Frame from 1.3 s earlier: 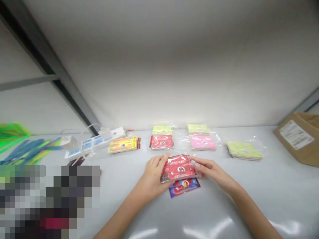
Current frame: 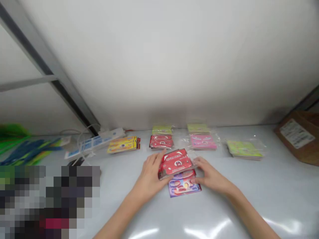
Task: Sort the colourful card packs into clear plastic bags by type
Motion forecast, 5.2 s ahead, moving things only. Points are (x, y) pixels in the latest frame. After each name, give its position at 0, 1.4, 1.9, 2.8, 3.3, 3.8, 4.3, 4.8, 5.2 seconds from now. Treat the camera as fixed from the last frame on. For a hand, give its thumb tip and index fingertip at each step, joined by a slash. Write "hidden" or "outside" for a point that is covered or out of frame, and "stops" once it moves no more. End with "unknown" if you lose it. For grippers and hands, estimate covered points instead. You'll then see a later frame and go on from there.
blue and red card pack: (184, 184) (202, 160) (206, 167) (215, 180) (210, 162) stops
left hand: (172, 175)/(168, 151) (171, 178)/(168, 152) (172, 180)/(170, 154) (170, 177)/(168, 153) (171, 179)/(169, 153) (172, 181)/(172, 154) stops
right hand: (191, 180)/(186, 168) (209, 150)/(207, 148) unknown

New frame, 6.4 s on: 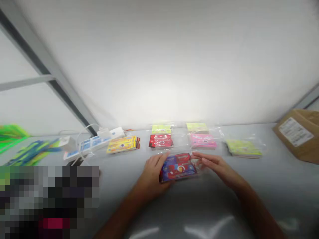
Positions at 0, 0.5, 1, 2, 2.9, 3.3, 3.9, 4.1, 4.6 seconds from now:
blue and red card pack: (179, 167) (177, 173) (176, 172) (175, 173) (175, 171) (175, 171) (174, 169) (174, 169) (177, 172)
left hand: (172, 180)/(171, 153) (175, 185)/(177, 159) (174, 184)/(176, 158) (176, 190)/(173, 159) (178, 186)/(172, 155) (178, 186)/(173, 156) (177, 184)/(172, 154) (178, 185)/(172, 155) (179, 188)/(176, 157)
right hand: (202, 159)/(193, 153) (198, 173)/(186, 161) (199, 173)/(186, 160) (200, 173)/(185, 161) (201, 176)/(200, 172) (200, 178)/(199, 176) (200, 170)/(203, 171) (206, 155)/(206, 153) (203, 156)/(202, 155)

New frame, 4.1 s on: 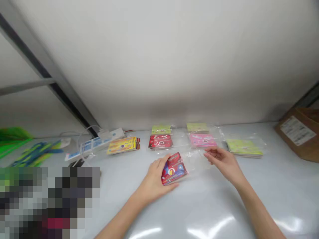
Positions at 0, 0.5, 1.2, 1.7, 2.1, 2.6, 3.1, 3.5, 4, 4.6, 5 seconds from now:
right hand: (205, 155)/(206, 153) (202, 157)/(202, 155) (203, 157)/(201, 156) (198, 161)/(195, 158) (196, 161)/(195, 162) (203, 153)/(204, 154) (205, 151)/(206, 153) (205, 152)/(205, 155) (203, 153)/(201, 157) (189, 168)/(188, 163) (186, 167)/(186, 167)

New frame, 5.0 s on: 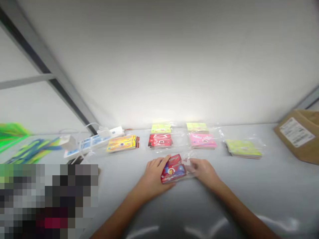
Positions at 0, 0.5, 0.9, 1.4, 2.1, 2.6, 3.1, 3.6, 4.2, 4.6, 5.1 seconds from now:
clear plastic bag with red card packs: (177, 169) (178, 169) (178, 169) (178, 169) (178, 170) (178, 170) (176, 169) (171, 166) (171, 165) (175, 167) (175, 167)
blue and red card pack: (173, 170) (173, 170) (173, 171) (173, 171) (173, 172) (173, 172) (171, 171) (167, 167) (166, 166) (169, 169) (169, 169)
left hand: (174, 185)/(172, 156) (174, 185)/(172, 157) (174, 187)/(171, 157) (174, 186)/(172, 158) (173, 188)/(172, 158) (173, 187)/(172, 159) (171, 185)/(170, 157) (167, 181)/(165, 155) (166, 179)/(164, 154) (169, 183)/(168, 156) (169, 184)/(168, 156)
right hand: (186, 166)/(185, 166) (193, 154)/(193, 155) (207, 147)/(202, 147) (206, 147)/(202, 150) (197, 153)/(191, 156) (191, 158)/(188, 157) (198, 170)/(194, 164) (196, 175)/(192, 170) (195, 171)/(194, 169) (197, 159)/(195, 158) (200, 164)/(200, 164)

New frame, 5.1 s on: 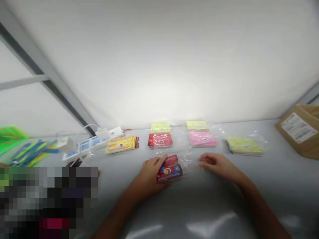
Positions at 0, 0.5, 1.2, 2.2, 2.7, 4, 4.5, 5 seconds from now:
right hand: (201, 164)/(200, 163) (203, 157)/(203, 156) (204, 153)/(203, 151) (202, 155)/(201, 152) (199, 156)/(197, 155) (189, 155)/(191, 155) (197, 146)/(199, 148) (197, 148)/(199, 150)

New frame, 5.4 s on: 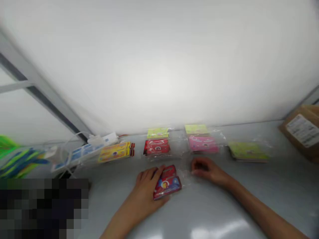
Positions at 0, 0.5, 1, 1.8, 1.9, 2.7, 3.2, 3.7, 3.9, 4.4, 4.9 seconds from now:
right hand: (193, 172)/(196, 173) (190, 172)/(186, 171) (191, 163)/(186, 158) (194, 168)/(183, 164) (193, 167)/(184, 166) (193, 164)/(190, 166) (193, 165)/(186, 166) (197, 168)/(189, 167) (196, 164)/(190, 165) (194, 162)/(192, 165) (194, 173)/(197, 179)

